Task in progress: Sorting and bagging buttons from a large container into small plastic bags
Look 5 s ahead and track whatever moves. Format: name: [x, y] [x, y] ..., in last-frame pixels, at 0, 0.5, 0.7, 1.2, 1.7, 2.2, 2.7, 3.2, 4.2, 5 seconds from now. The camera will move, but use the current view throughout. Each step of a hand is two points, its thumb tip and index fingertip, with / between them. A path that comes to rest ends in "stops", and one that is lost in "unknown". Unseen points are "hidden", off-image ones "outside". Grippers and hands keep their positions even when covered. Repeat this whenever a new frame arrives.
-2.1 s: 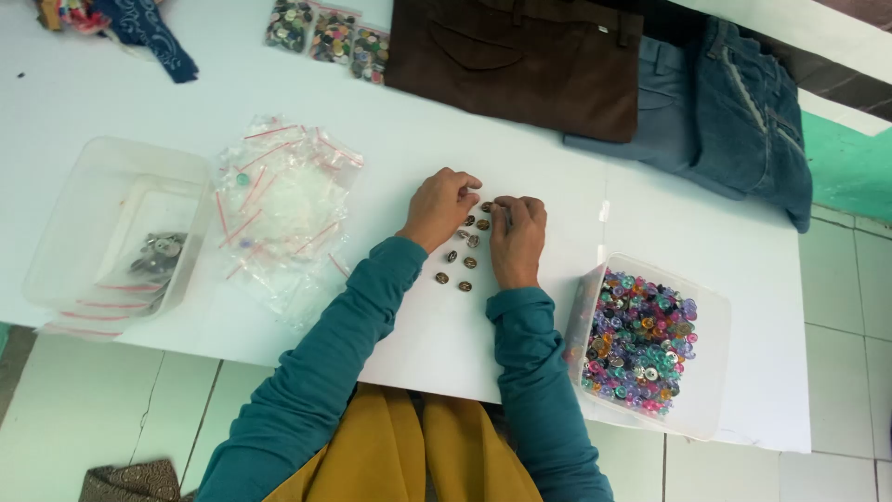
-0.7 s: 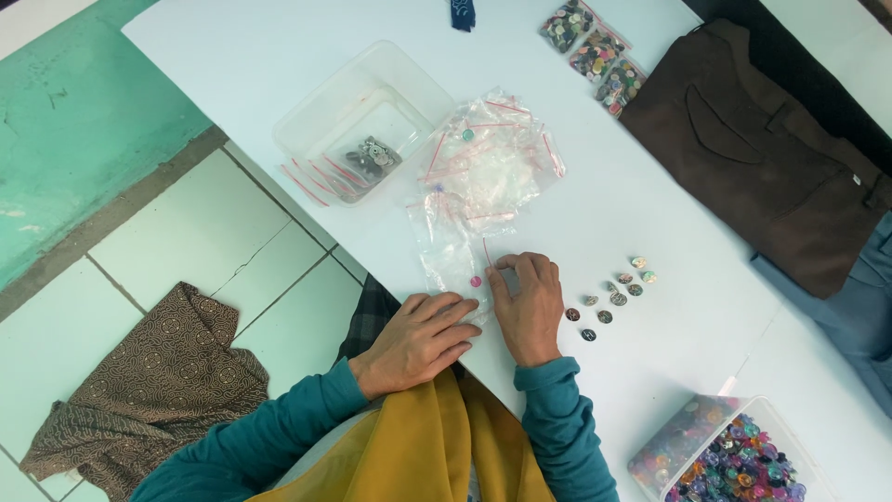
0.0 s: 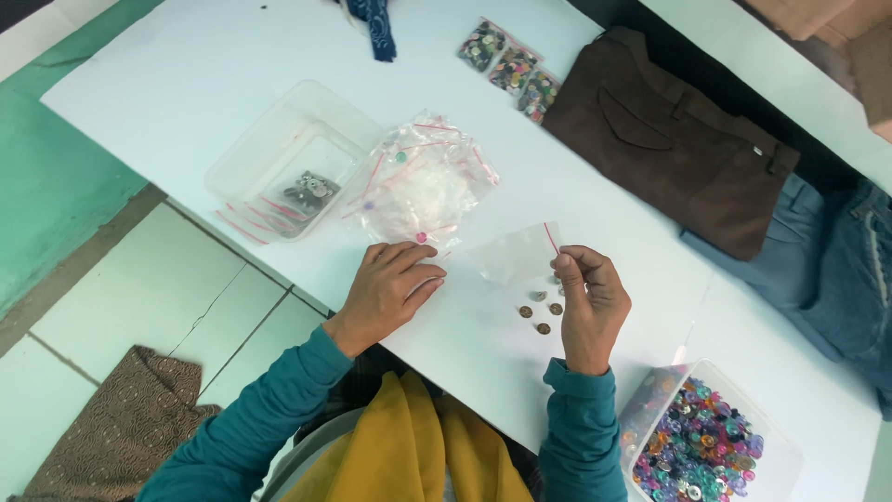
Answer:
small clear zip bag: [520, 255] [568, 266] [579, 238] [578, 251] [580, 250] [567, 253] stops
left hand: [440, 284]/[440, 274] [599, 260]/[596, 254] [598, 239]/[595, 235] [578, 242]/[571, 247] [580, 260]/[598, 227] [567, 284]/[593, 241] [574, 281]/[588, 235] stops
right hand: [563, 255]/[564, 253] [613, 262]/[604, 254] [638, 266]/[646, 249] [586, 264]/[596, 255] [572, 264]/[580, 262] [570, 271]/[568, 268] [605, 269]/[600, 253] [590, 263]/[597, 253] [611, 265]/[618, 255] [593, 266]/[603, 251]

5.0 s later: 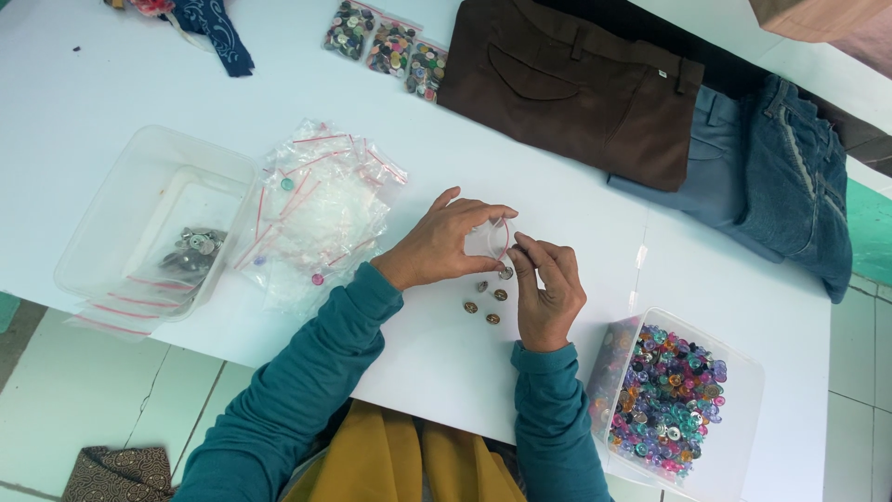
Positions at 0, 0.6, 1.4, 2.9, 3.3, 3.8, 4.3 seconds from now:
round metal button: [506, 273] [506, 273] [506, 273] [506, 273] [506, 273] [495, 273] [525, 244]
right hand: [516, 249]/[521, 232] [517, 249]/[520, 233] [511, 256]/[515, 245] [523, 247]/[523, 235] [532, 244]/[531, 232] [497, 275]/[499, 267] [524, 246]/[528, 238]

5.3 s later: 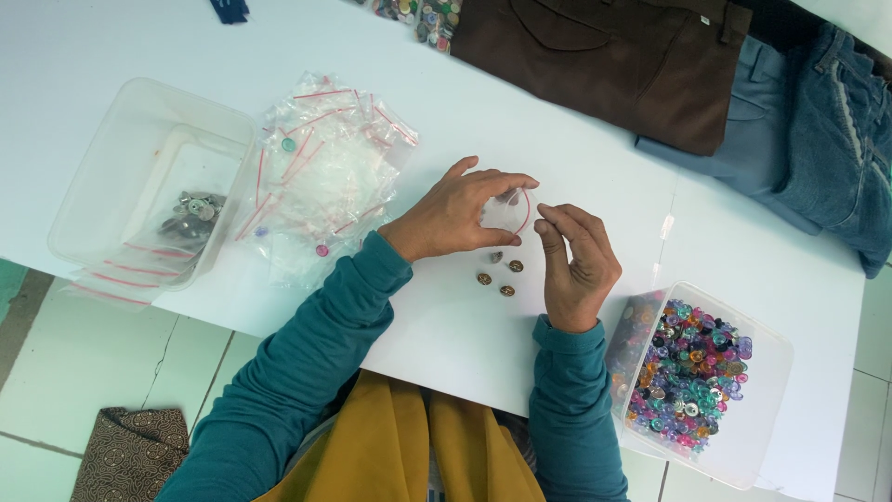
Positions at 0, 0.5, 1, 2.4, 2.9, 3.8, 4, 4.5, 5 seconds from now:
round metal button: [484, 279] [484, 279] [484, 279] [484, 279] [484, 279] [560, 213] [550, 218] [535, 219] hidden
left hand: [521, 248]/[530, 183] [515, 234]/[523, 166] [517, 238]/[528, 174] [521, 248]/[531, 186] [519, 247]/[531, 185] [518, 246]/[528, 187] [518, 252]/[531, 190] [519, 251]/[532, 189] [520, 255]/[535, 196]
right hand: [543, 219]/[545, 206] [510, 272]/[512, 242] [518, 240]/[519, 229] [551, 221]/[553, 208] [507, 277]/[523, 264] [559, 218]/[565, 205] [553, 223]/[558, 209] [549, 226]/[551, 209] [549, 229]/[549, 212]

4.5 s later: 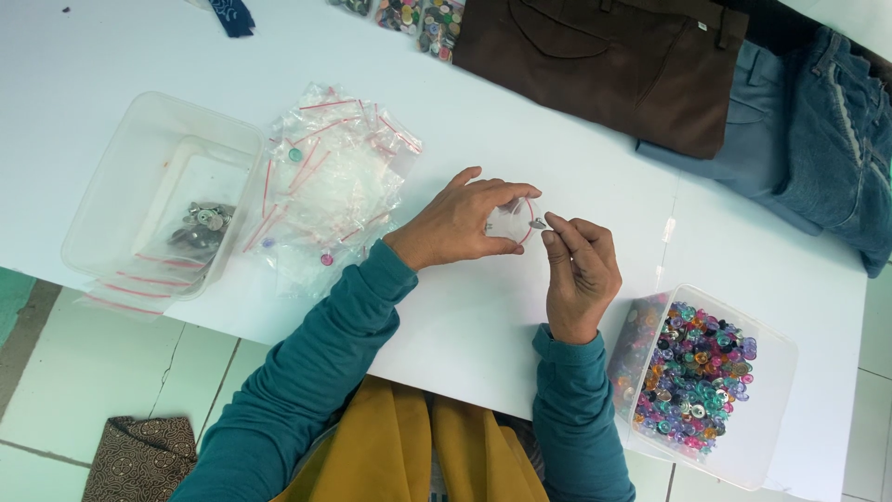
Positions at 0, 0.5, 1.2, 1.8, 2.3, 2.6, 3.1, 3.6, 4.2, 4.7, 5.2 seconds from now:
small clear zip bag: [510, 220] [513, 225] [512, 198] [551, 195] [560, 192] [557, 219] [556, 206] [561, 206] [541, 209] [551, 216] [553, 216]
left hand: [523, 254]/[534, 194] [524, 259]/[538, 200] [535, 222]/[515, 176] [529, 224]/[539, 179] [534, 221]/[548, 184] [537, 229]/[550, 191] [541, 220]/[545, 212] [540, 221]/[537, 215] [536, 207]/[530, 210] [543, 218]/[539, 211] [542, 232]/[540, 221]
right hand: [552, 230]/[554, 213] [552, 233]/[553, 216] [493, 239]/[515, 222] [530, 226]/[543, 207] [540, 221]/[546, 210] [539, 224]/[545, 215] [564, 222]/[559, 230] [573, 220]/[559, 222] [561, 221]/[544, 212] [550, 222]/[554, 220] [539, 224]/[539, 225]

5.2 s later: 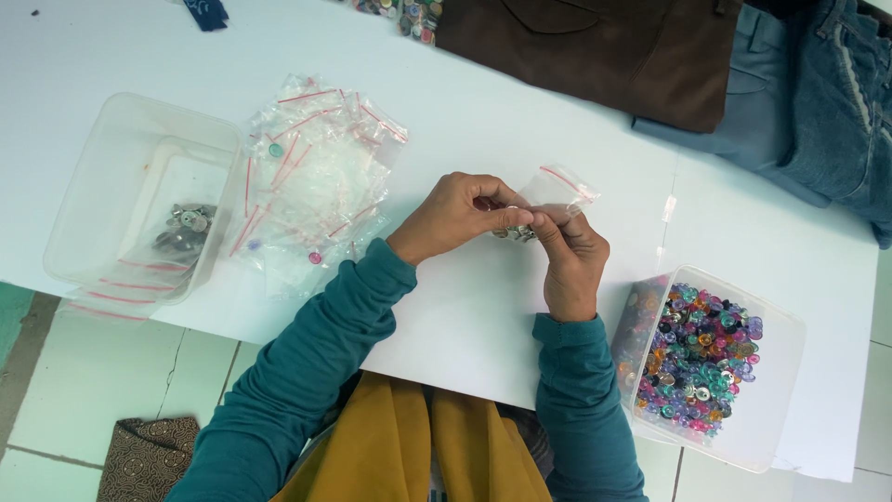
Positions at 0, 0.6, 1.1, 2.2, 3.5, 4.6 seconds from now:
right hand: [529, 211]/[530, 213] [546, 207]/[545, 213] [555, 208]/[550, 213] [536, 215]/[536, 223] [543, 210]/[542, 217] [550, 212]/[549, 215]

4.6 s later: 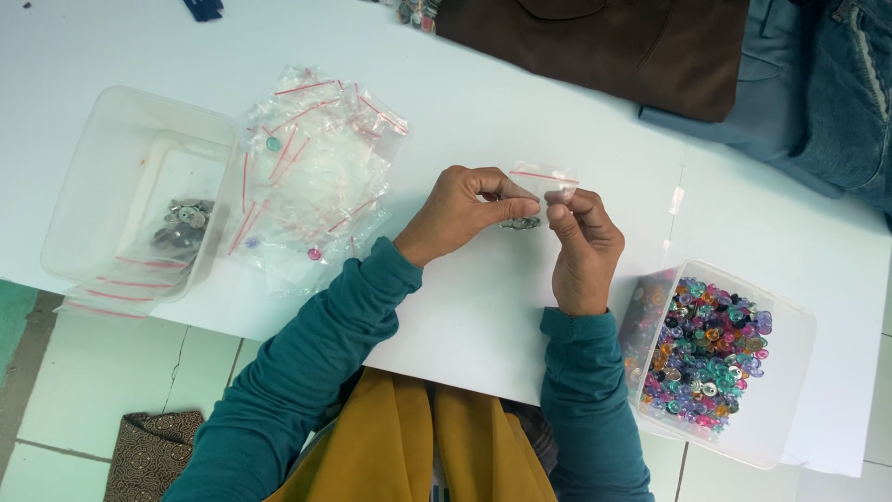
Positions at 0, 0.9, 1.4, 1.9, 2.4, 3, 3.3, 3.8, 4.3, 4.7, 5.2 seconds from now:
right hand: [552, 202]/[552, 205] [495, 220]/[504, 214] [529, 202]/[524, 200] [542, 205]/[540, 209] [559, 200]/[554, 205] [565, 200]/[562, 204] [561, 198]/[558, 206] [559, 201]/[556, 208] [560, 199]/[559, 205] [562, 200]/[557, 197] [550, 203]/[546, 204]

